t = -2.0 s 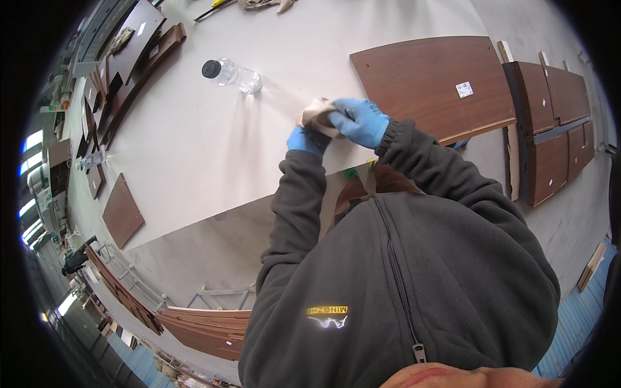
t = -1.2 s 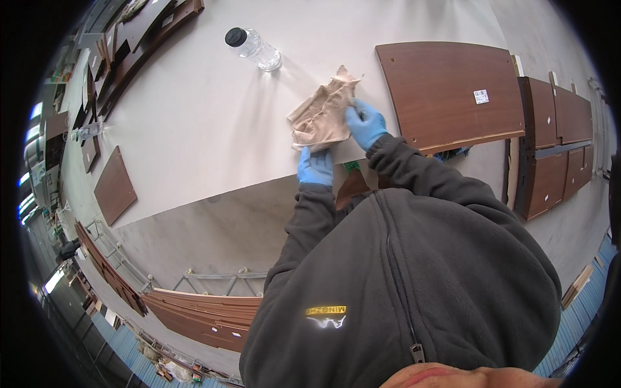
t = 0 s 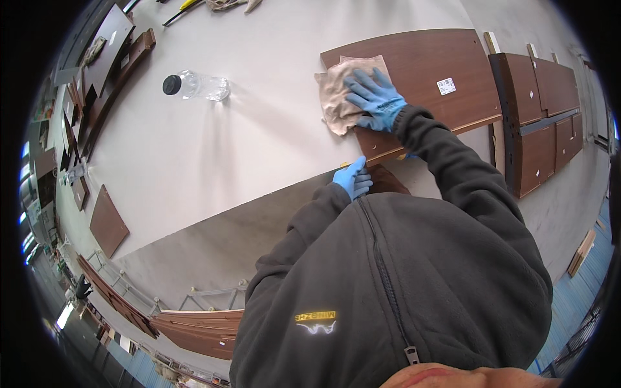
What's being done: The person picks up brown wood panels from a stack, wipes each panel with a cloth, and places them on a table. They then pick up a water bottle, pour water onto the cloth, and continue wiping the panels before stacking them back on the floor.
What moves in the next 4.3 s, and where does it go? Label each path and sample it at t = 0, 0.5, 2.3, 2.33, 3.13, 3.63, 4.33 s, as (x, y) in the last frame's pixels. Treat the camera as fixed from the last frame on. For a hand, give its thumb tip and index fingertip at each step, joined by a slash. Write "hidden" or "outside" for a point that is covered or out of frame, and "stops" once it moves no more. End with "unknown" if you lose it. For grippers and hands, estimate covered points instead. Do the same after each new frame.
beige wiping cloth: (349, 93) (344, 107) (469, 66) (447, 66) (370, 131) (359, 138) (480, 85)
left hand: (361, 160)/(365, 170) (364, 153)/(368, 156) (351, 156)/(356, 157) (351, 156)/(356, 156) (341, 155)/(353, 153) (335, 155)/(351, 149) (355, 157)/(358, 157)
right hand: (359, 116)/(351, 92) (356, 118)/(343, 103) (440, 71)/(444, 66) (425, 84)/(430, 76) (379, 151)/(376, 127) (373, 164)/(366, 145) (452, 99)/(471, 84)

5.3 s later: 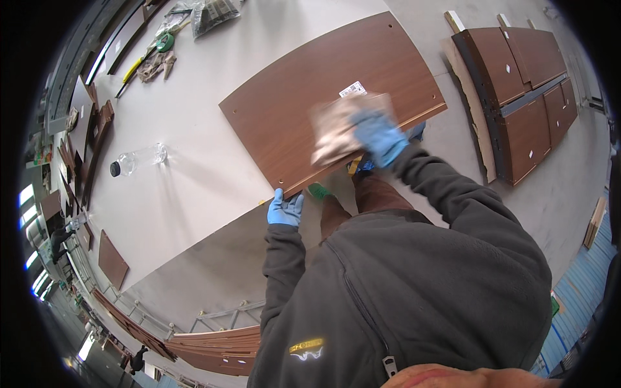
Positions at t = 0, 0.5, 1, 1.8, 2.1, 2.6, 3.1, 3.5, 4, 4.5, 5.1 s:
beige wiping cloth: (346, 126) (397, 95) (377, 59) (303, 94) (359, 52) (342, 123) (367, 136) (308, 170) (237, 123) (304, 97) (326, 180)
wide brown wood panel: (328, 102) (327, 113) (314, 121) (339, 128) (335, 135) (344, 127) (340, 123) (343, 126) (348, 126) (334, 135) (334, 129)
left hand: (276, 191)/(284, 187) (261, 210)/(272, 204) (229, 195)/(212, 186) (245, 163)/(255, 167) (251, 165)/(264, 171) (251, 155)/(260, 169) (252, 151)/(260, 157) (251, 151)/(261, 156) (226, 164)/(259, 155) (219, 172)/(264, 162) (243, 155)/(264, 155)
right hand: (367, 147)/(353, 131) (419, 116)/(410, 97) (419, 67)/(395, 41) (312, 113)/(302, 99) (354, 67)/(350, 55) (354, 146)/(361, 121) (375, 157)/(384, 135) (327, 179)/(331, 152) (246, 141)/(240, 121) (304, 119)/(305, 96) (338, 209)/(325, 189)

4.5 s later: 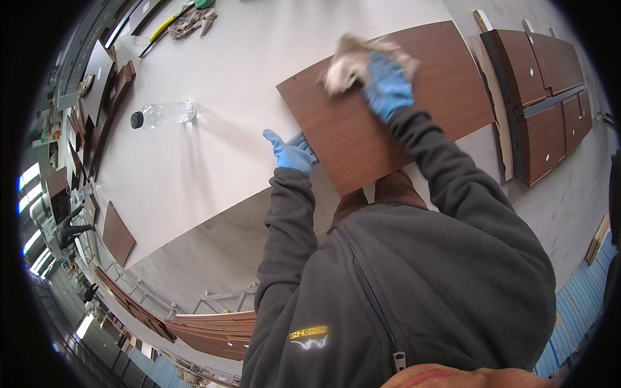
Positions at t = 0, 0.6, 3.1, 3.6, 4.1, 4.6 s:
beige wiping cloth: (364, 64) (378, 151) (366, 6) (366, 6) hidden hidden
wide brown wood panel: (388, 107) (387, 101) (538, 240) (559, 245) (563, 232) (567, 222)
left hand: (263, 132)/(308, 129) (290, 117)/(309, 122) (572, 198)/(582, 177) (575, 191)/(572, 188) (575, 186)/(572, 189) (569, 187)/(566, 185)
right hand: (362, 86)/(365, 64) (387, 183)/(377, 160) (525, 263)/(520, 258) (541, 286)/(544, 275) (550, 267)/(550, 260) (562, 255)/(562, 248)

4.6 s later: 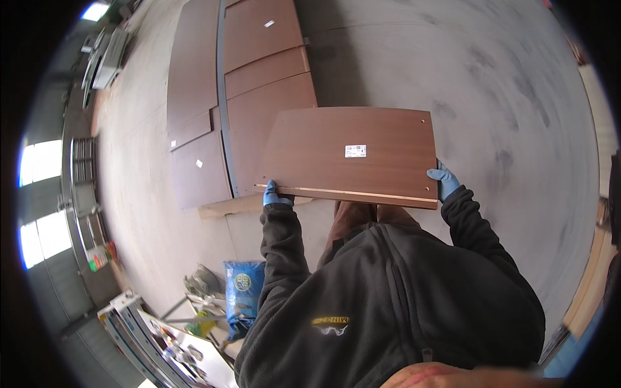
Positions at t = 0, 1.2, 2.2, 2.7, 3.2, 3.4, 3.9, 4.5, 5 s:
wide brown wood panel: (349, 155) (266, 78) (266, 89) (269, 93) (270, 93) (275, 98) (275, 99) (272, 96) (272, 92)
left hand: (269, 180)/(273, 177) (234, 118)/(235, 119) (274, 109)/(253, 113) stops
right hand: (430, 174)/(421, 156) (315, 72)/(313, 68) (324, 82)/(328, 79) (323, 100)/(327, 97) (323, 104)/(330, 104) (323, 104)/(330, 105) (325, 110)/(332, 111) (329, 119)/(332, 119) (322, 112)/(328, 115)

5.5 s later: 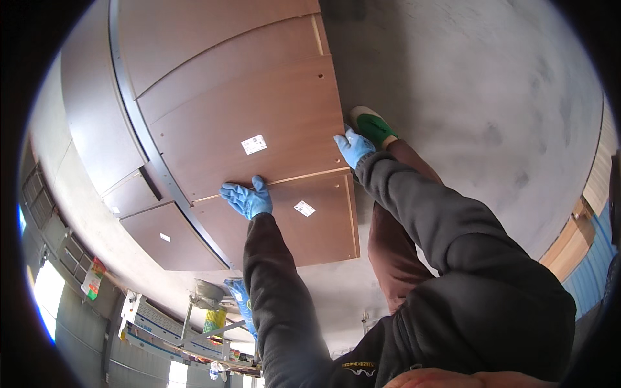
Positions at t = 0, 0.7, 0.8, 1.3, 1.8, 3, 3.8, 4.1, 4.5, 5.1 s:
wide brown wood panel: (250, 131) (231, 135) stops
left hand: (257, 175)/(222, 182) (363, 259)/(364, 249) (378, 277)/(391, 258) (396, 347)/(395, 334) (401, 343)/(403, 338) (340, 373)/(344, 368) (294, 369)/(296, 365) (276, 368)/(278, 363) (229, 362)/(232, 359) (192, 377)/(189, 371)
right hand: (334, 137)/(342, 135) (381, 192)/(382, 176) (356, 234)/(352, 224) (354, 372)/(346, 346) (385, 351)/(390, 344) (330, 361)/(326, 354) (299, 336)/(301, 329) (289, 328)/(293, 323) (230, 315)/(235, 313) (189, 307)/(194, 304)

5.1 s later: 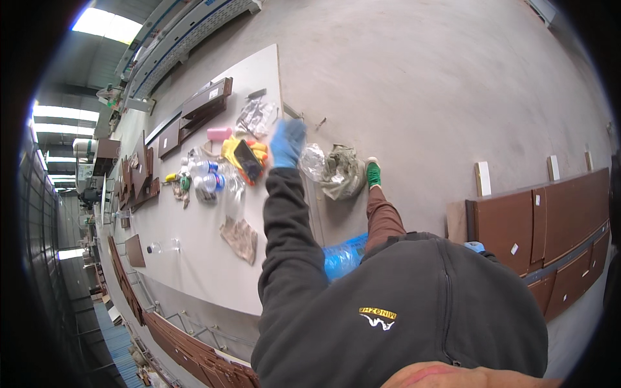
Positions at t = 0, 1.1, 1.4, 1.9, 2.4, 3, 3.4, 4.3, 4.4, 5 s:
narrow brown wood board: (206, 98) (209, 63) outside (535, 52) (563, 61) (585, 73) (587, 92) (550, 128) (546, 130) (554, 153)
narrow brown wood board: hidden (223, 52) (375, 0) (543, 66) (581, 99) (583, 122) (575, 127) (570, 217) (568, 231) (566, 241)
left hand: (279, 123)/(290, 120) (224, 70)/(229, 71) (355, 19)/(363, 24) (523, 53)/(526, 70) (548, 55)/(549, 58) (570, 57)/(567, 59) (575, 76)/(570, 76) (538, 103)/(537, 104) (536, 105)/(535, 107) (545, 127)/(543, 129)
right hand: (465, 242)/(464, 248) (428, 131)/(429, 135) (439, 60)/(433, 67) (537, 66)/(528, 66) (577, 99)/(574, 99) (580, 110)/(578, 116) (571, 113)/(571, 120) (571, 204)/(569, 212) (568, 218)/(567, 224) (556, 218)/(558, 228)

